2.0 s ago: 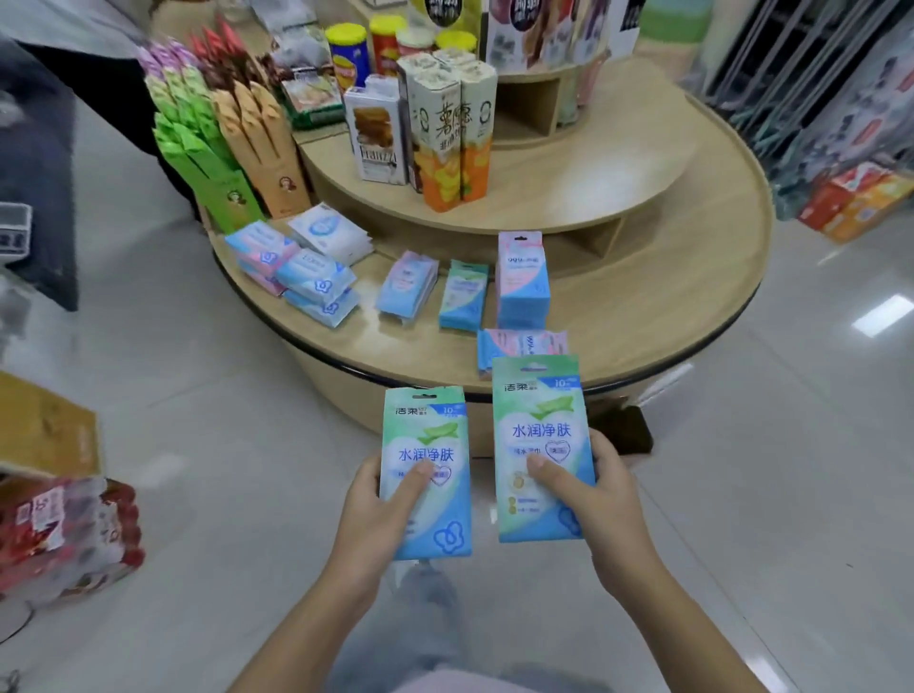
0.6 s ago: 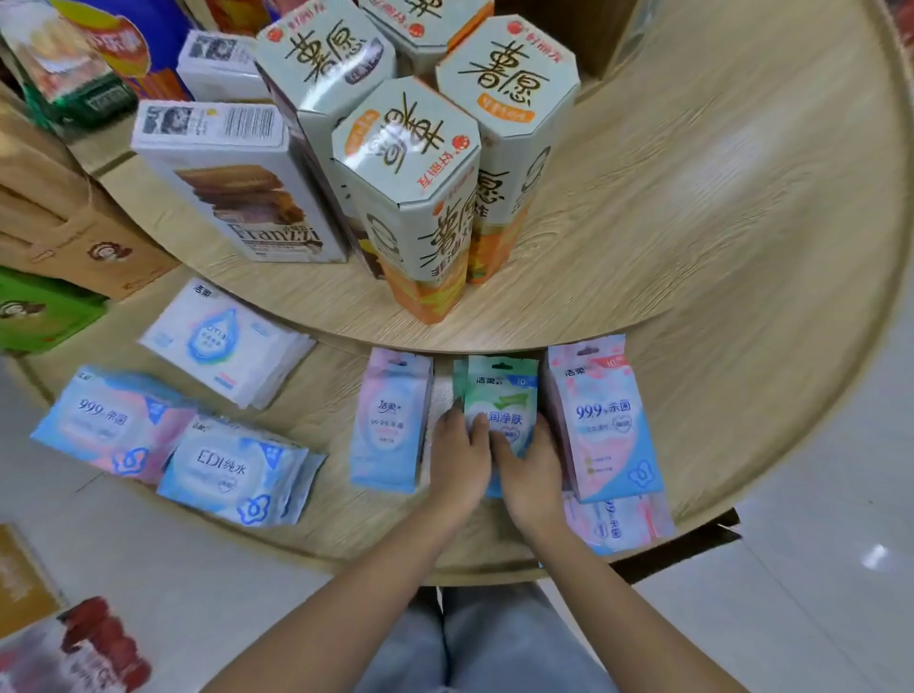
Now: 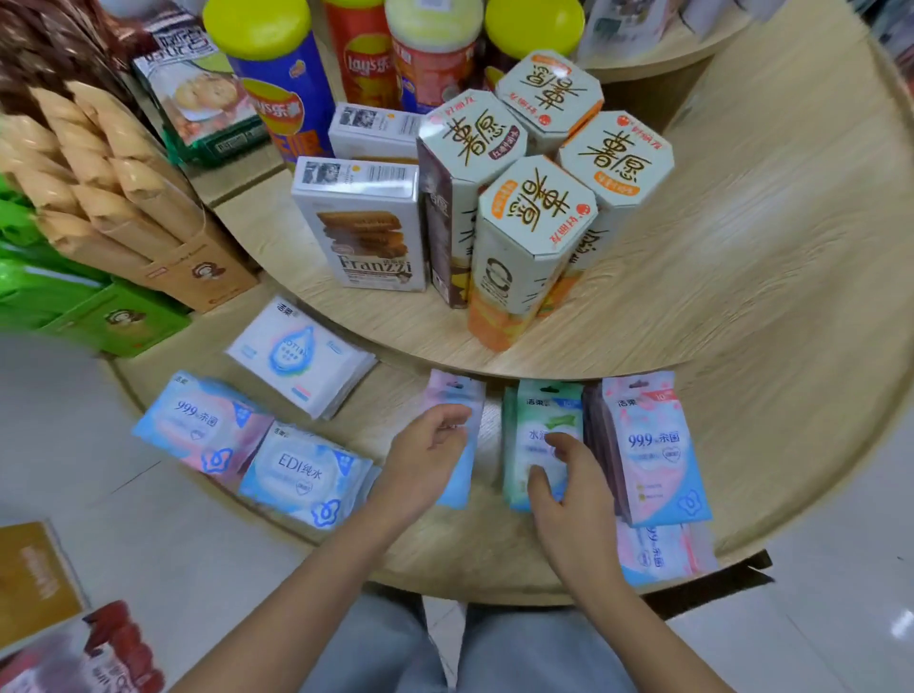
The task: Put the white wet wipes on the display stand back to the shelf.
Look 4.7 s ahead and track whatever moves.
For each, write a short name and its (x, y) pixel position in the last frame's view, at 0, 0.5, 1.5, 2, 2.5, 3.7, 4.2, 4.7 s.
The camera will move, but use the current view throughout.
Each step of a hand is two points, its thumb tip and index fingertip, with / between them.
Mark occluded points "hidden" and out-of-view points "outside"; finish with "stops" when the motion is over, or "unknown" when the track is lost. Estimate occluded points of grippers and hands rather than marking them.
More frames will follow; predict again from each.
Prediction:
white wet wipes pack: (297, 356) (303, 354) (196, 325) (195, 348) outside hidden hidden hidden
white wet wipes pack: hidden hidden (336, 375) (373, 450) outside hidden hidden hidden
left hand: (451, 426)/(466, 412) (295, 349)/(266, 299) (177, 328)/(191, 311) (184, 354)/(218, 317) outside unknown
right hand: (528, 465)/(532, 435) (339, 392)/(362, 378) (328, 372)/(385, 375) (393, 469)/(426, 449) outside unknown

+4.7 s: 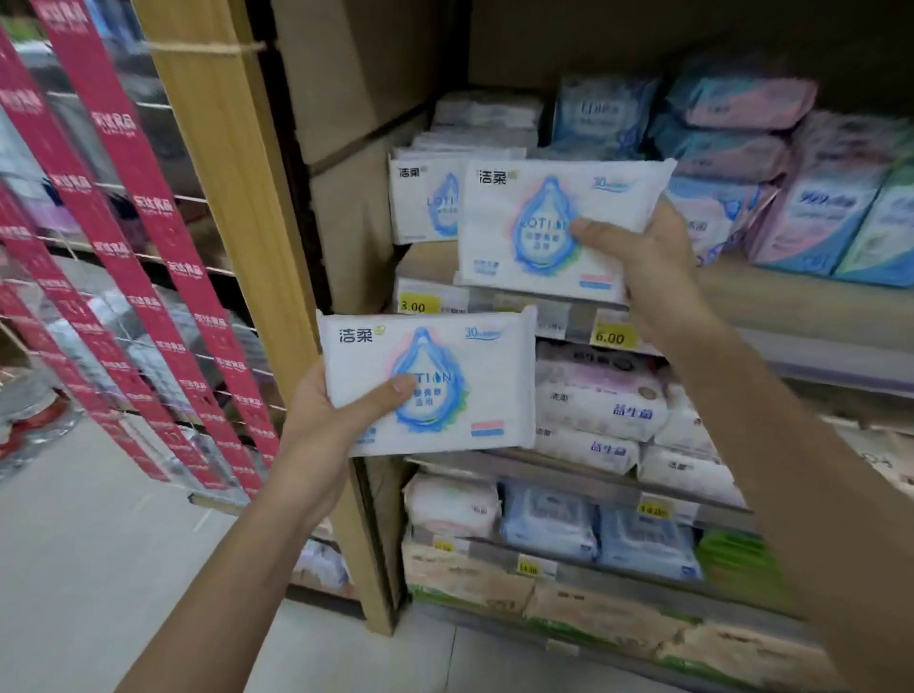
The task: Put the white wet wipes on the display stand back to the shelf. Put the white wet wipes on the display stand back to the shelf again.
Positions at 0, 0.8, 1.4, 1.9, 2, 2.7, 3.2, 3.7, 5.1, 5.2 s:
white wet wipes pack: (428, 381) (472, 230) (462, 216) (458, 208) stops
white wet wipes pack: (558, 229) (472, 166) hidden hidden hidden hidden hidden hidden hidden hidden
left hand: (409, 385)/(398, 348) (456, 223)/(433, 201) (428, 240)/(396, 189) (410, 226)/(407, 201) (411, 235)/(412, 217) outside unknown
right hand: (569, 229)/(586, 198) (531, 140)/(526, 142) (508, 242)/(528, 215) (519, 216)/(526, 204) (512, 218)/(516, 210) outside outside unknown

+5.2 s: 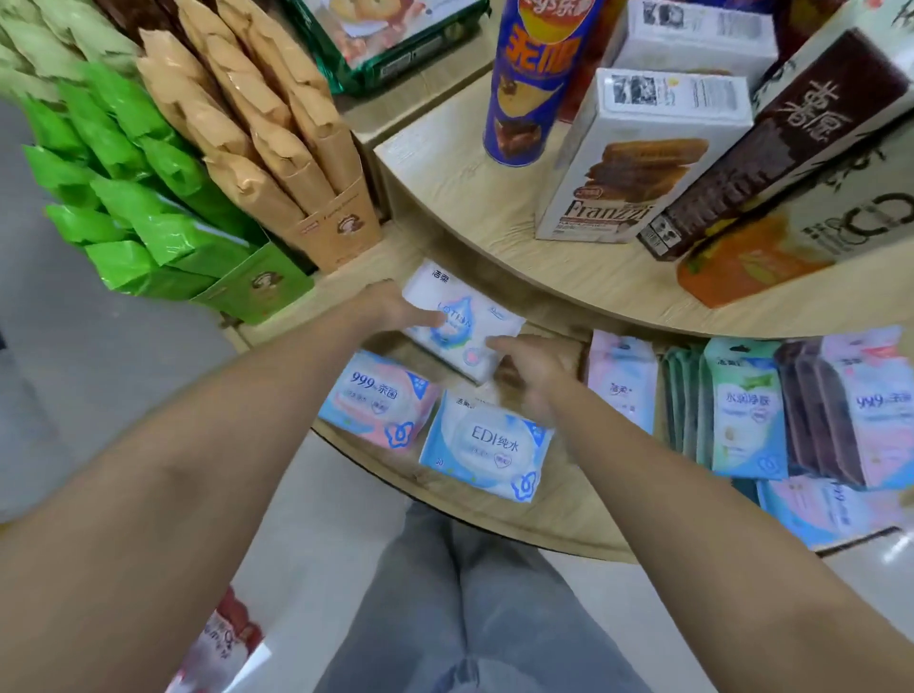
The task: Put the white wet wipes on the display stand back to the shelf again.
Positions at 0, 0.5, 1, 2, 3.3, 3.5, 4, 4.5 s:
white wet wipes pack with red seal: (461, 320) (454, 287) (365, 337) outside hidden hidden hidden hidden
white wet wipes pack: hidden (515, 334) (565, 368) outside hidden hidden hidden hidden
left hand: (444, 314)/(396, 296) (436, 310)/(421, 289) (351, 349)/(341, 316) outside unknown
right hand: (480, 342)/(489, 347) (476, 328)/(473, 318) (581, 367)/(574, 338) outside unknown

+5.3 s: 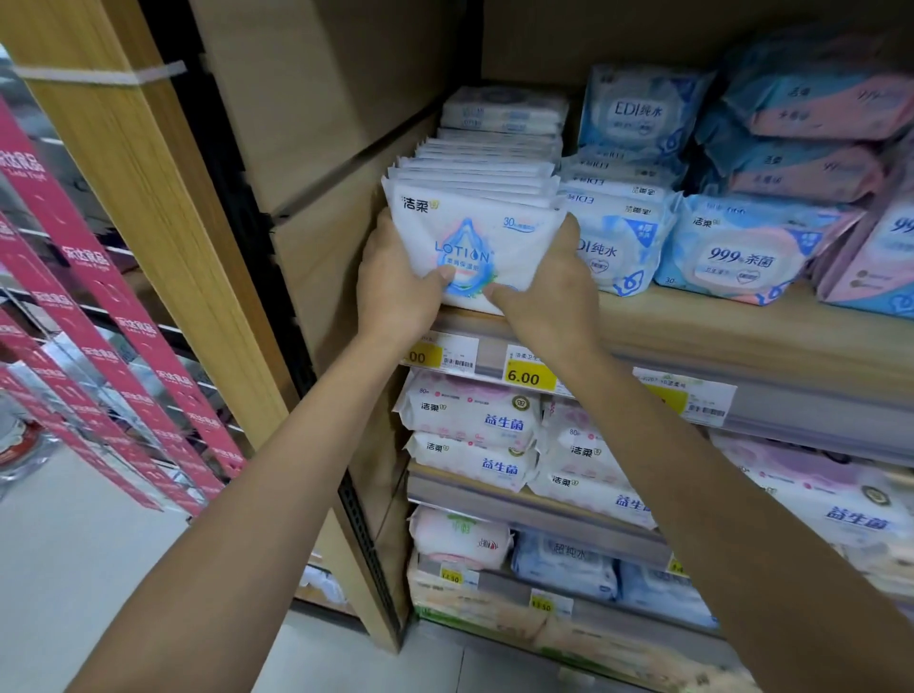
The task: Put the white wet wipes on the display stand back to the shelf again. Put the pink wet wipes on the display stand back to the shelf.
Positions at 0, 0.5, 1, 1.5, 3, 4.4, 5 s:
left hand: (449, 269)/(408, 218) (425, 267)/(421, 224) (401, 417)/(411, 404) outside unknown
right hand: (490, 284)/(557, 219) (527, 256)/(542, 233) (511, 378)/(504, 378) outside unknown

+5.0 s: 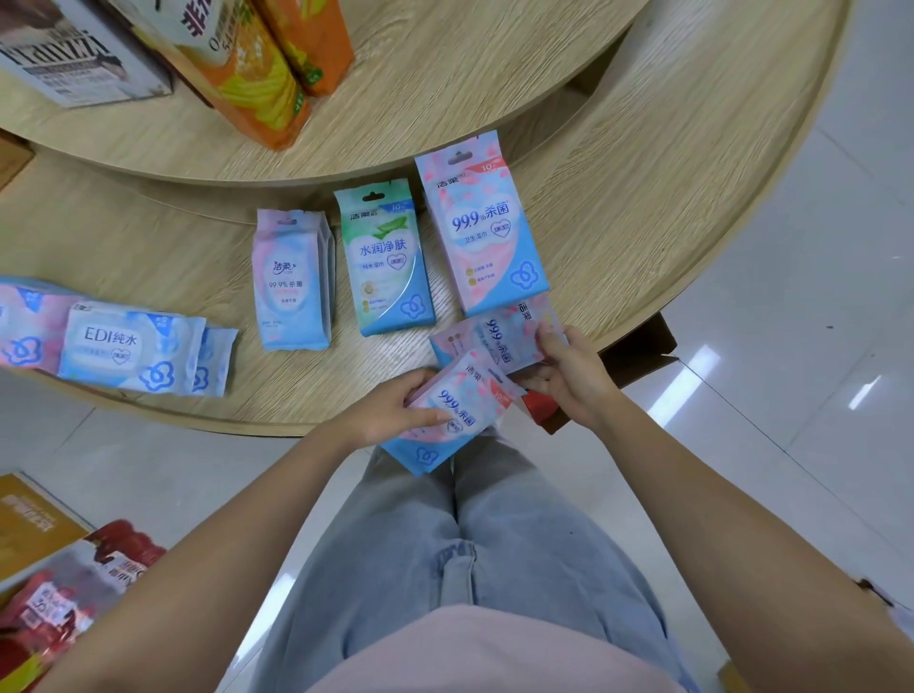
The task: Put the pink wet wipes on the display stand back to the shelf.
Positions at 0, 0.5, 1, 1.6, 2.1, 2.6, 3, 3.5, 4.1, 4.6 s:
pink wet wipes pack: (450, 412) (415, 418) (472, 430) outside outside outside outside hidden hidden hidden
pink wet wipes pack: (500, 336) (532, 351) (554, 556) outside outside outside outside hidden hidden hidden
left hand: (453, 419)/(447, 391) (415, 418)/(415, 391) (484, 414)/(497, 412) outside outside outside outside unknown
right hand: (523, 334)/(526, 331) (534, 351)/(526, 341) (554, 524)/(565, 504) outside outside outside outside unknown

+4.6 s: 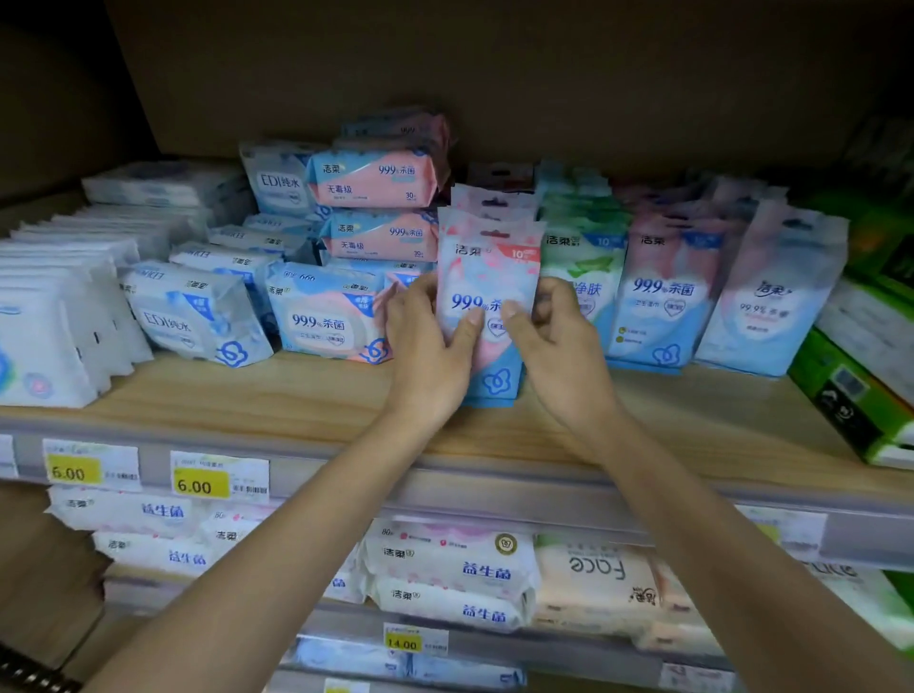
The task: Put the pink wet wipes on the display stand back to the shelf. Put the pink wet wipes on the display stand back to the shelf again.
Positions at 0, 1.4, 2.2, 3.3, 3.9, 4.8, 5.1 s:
left hand: (479, 312)/(447, 282) outside unknown
right hand: (502, 313)/(519, 292) outside unknown

